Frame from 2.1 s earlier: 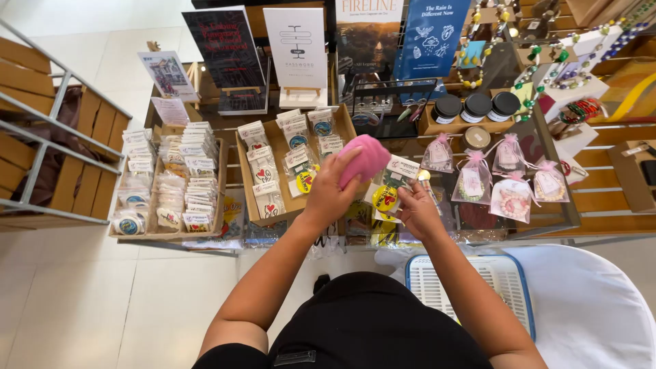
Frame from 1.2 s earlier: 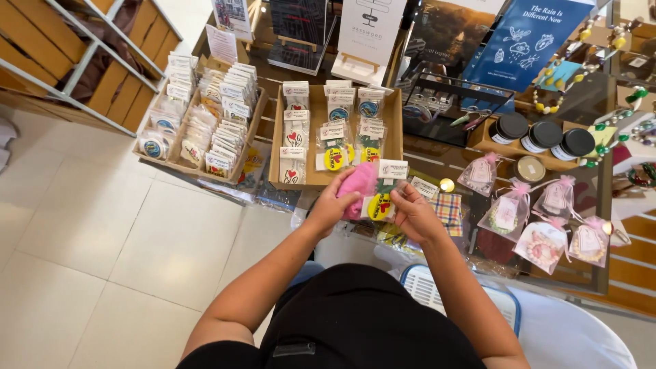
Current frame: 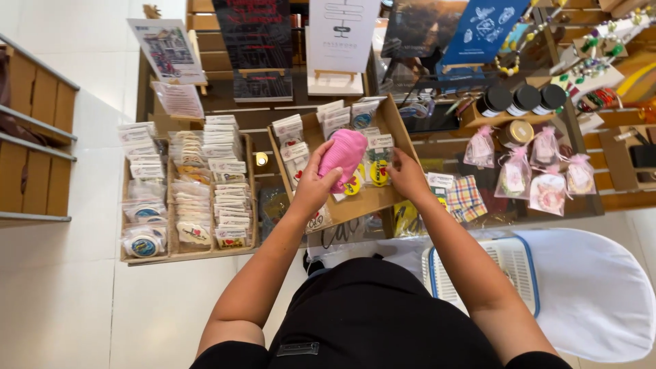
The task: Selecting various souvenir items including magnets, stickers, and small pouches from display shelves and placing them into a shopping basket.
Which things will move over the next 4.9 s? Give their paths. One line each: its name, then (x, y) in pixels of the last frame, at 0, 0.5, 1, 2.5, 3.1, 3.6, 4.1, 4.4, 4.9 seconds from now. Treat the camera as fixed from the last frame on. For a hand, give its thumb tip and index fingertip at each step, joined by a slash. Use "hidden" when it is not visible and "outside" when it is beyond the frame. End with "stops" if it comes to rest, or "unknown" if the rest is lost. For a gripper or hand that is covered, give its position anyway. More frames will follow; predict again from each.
pink cloth: (344, 156) (396, 172) (439, 194) (387, 192) (293, 170) (275, 162) (278, 161) (283, 168) (285, 170)
packaged yellow souvenir tag: (439, 187) (437, 203) (438, 206) (404, 201) (347, 170) (335, 181) (331, 190) stops
left hand: (342, 171)/(335, 139) (398, 190)/(390, 155) (441, 211)/(432, 178) (392, 209)/(384, 179) (294, 184)/(278, 158) (274, 176)/(259, 150) (282, 176)/(262, 150) (286, 183)/(267, 159) (291, 184)/(268, 158)
right hand: (387, 170)/(394, 151) (450, 194)/(456, 184) (450, 193)/(454, 192) (414, 179)/(416, 180) (352, 151)/(355, 150) (342, 166)/(344, 161) (328, 149)/(328, 145) (333, 144)/(335, 143) (338, 145)/(337, 142)

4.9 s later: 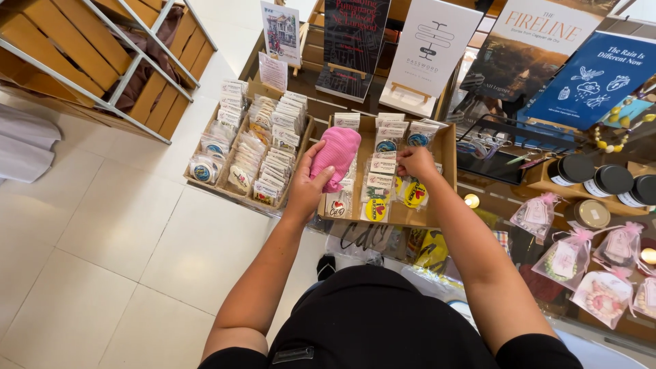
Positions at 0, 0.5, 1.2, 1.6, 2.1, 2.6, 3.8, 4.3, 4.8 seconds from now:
pink cloth: (336, 155) (344, 153) (341, 146) (344, 143) (343, 142) (337, 141) (339, 145) (329, 144) (328, 153)
left hand: (336, 169)/(326, 140) (341, 166)/(334, 139) (340, 160)/(333, 132) (344, 159)/(337, 129) (342, 156)/(335, 127) (331, 153)/(323, 126) (335, 157)/(329, 131) (327, 158)/(321, 130) (323, 165)/(320, 138)
right hand: (398, 160)/(398, 157) (400, 161)/(400, 158) (387, 167)/(393, 168) (393, 171)/(399, 168) (395, 168)/(393, 162) (391, 161)/(392, 161) (393, 170)/(397, 172) (393, 172)/(395, 174) (388, 188)/(397, 195)

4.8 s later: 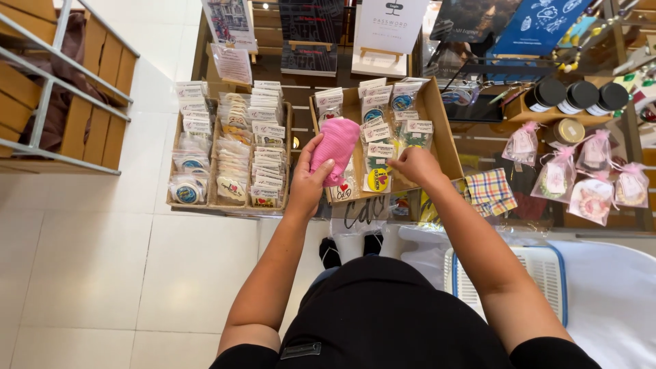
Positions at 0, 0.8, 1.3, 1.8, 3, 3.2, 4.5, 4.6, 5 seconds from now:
pink cloth: (336, 147) (352, 203) (412, 263) (479, 359) outside outside (552, 358) (562, 362) outside
packaged yellow souvenir tag: hidden hidden hidden (498, 305) (498, 305) (498, 305) (509, 311) (516, 309) (569, 339)
left hand: (334, 160)/(323, 133) (355, 217)/(338, 189) (409, 278)/(399, 247) outside/(466, 334) outside outside outside/(544, 341) outside/(553, 346) outside
right hand: (391, 163)/(401, 168) (391, 171)/(386, 168) (456, 268)/(450, 258) (487, 356)/(478, 336) outside outside/(576, 366) (521, 317)/(527, 316) (535, 320)/(537, 316) outside

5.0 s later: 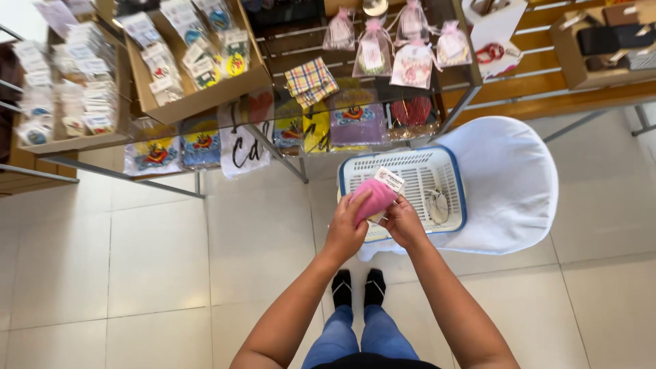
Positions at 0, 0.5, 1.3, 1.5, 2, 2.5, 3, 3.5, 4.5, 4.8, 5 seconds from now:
pink cloth: (374, 199) (373, 224) (196, 198) (176, 201) (74, 175) (128, 109) (102, 25) outside outside outside outside
packaged yellow souvenir tag: (386, 187) (380, 188) (273, 199) (237, 212) (189, 177) (178, 87) (209, 27) (212, 39) (192, 20) stops
left hand: (365, 221)/(371, 192) (364, 251)/(375, 217) (202, 224)/(187, 189) (182, 228)/(171, 196) (87, 192)/(60, 161) (133, 122)/(126, 96) (73, 16)/(96, 24) outside outside outside outside
right hand: (382, 200)/(385, 192) (391, 199)/(386, 200) (280, 199)/(276, 194) (234, 198)/(231, 191) (193, 172)/(192, 167) (191, 80)/(192, 75) (226, 28)/(231, 23) (222, 43)/(232, 23) (203, 9)/outside (211, 16)/(223, 8) (219, 15)/(227, 10)

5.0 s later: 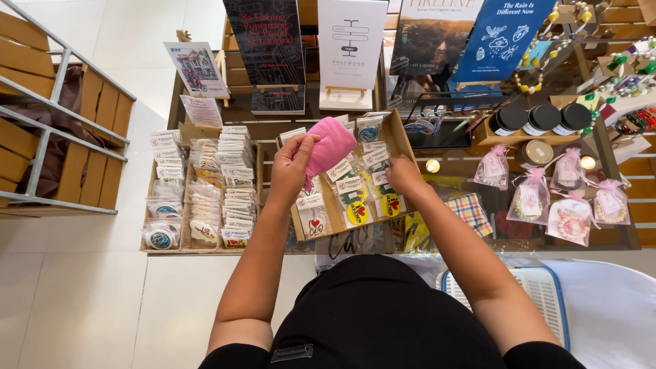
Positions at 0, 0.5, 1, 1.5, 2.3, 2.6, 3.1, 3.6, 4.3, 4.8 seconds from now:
pink cloth: (328, 146) (342, 144) (354, 142) (345, 145) (337, 140) (338, 139) (339, 141) (350, 147) (342, 150) (316, 145)
left hand: (310, 139)/(321, 139) (327, 137)/(338, 138) (339, 137)/(349, 136) (326, 139)/(337, 138) (316, 133)/(328, 132) (318, 133)/(330, 132) (319, 134)/(331, 133) (331, 139)/(343, 138) (324, 143)/(335, 143) (297, 139)/(308, 138)
right hand: (387, 169)/(389, 160) (383, 160)/(368, 150) (372, 146)/(370, 146) (375, 154)/(376, 155) (365, 169)/(378, 157) (379, 166)/(379, 156) (389, 161)/(382, 145) (385, 178)/(375, 169) (357, 192)/(348, 177) (342, 168)/(336, 164)

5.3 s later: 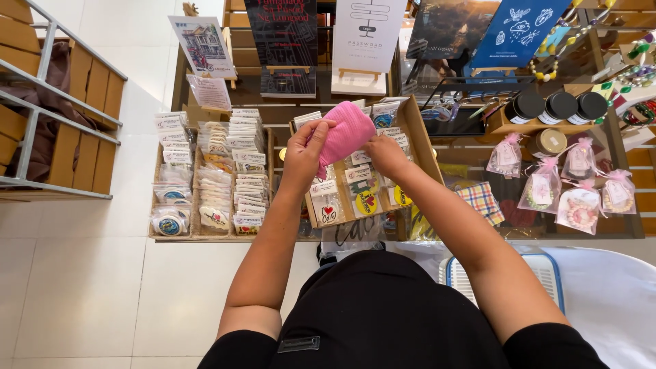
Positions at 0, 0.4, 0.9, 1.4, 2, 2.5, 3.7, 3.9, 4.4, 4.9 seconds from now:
pink cloth: (345, 132) (334, 138) (320, 136) (326, 132) (328, 136) (338, 152) (391, 246) (424, 265) (509, 340) outside
left hand: (323, 125)/(335, 125) (314, 131)/(324, 131) (298, 131)/(310, 130) (307, 127)/(318, 125) (308, 128)/(319, 129) (319, 145)/(330, 144) (375, 238)/(382, 234) (411, 258)/(417, 255) (510, 352)/(516, 343) outside
right hand: (364, 152)/(364, 152) (358, 140)/(362, 142) (364, 136)/(363, 135) (370, 136)/(369, 136) (380, 140)/(380, 138) (372, 216)/(372, 211) (403, 254)/(395, 249) (441, 283)/(438, 271) (528, 351)/(517, 335) outside

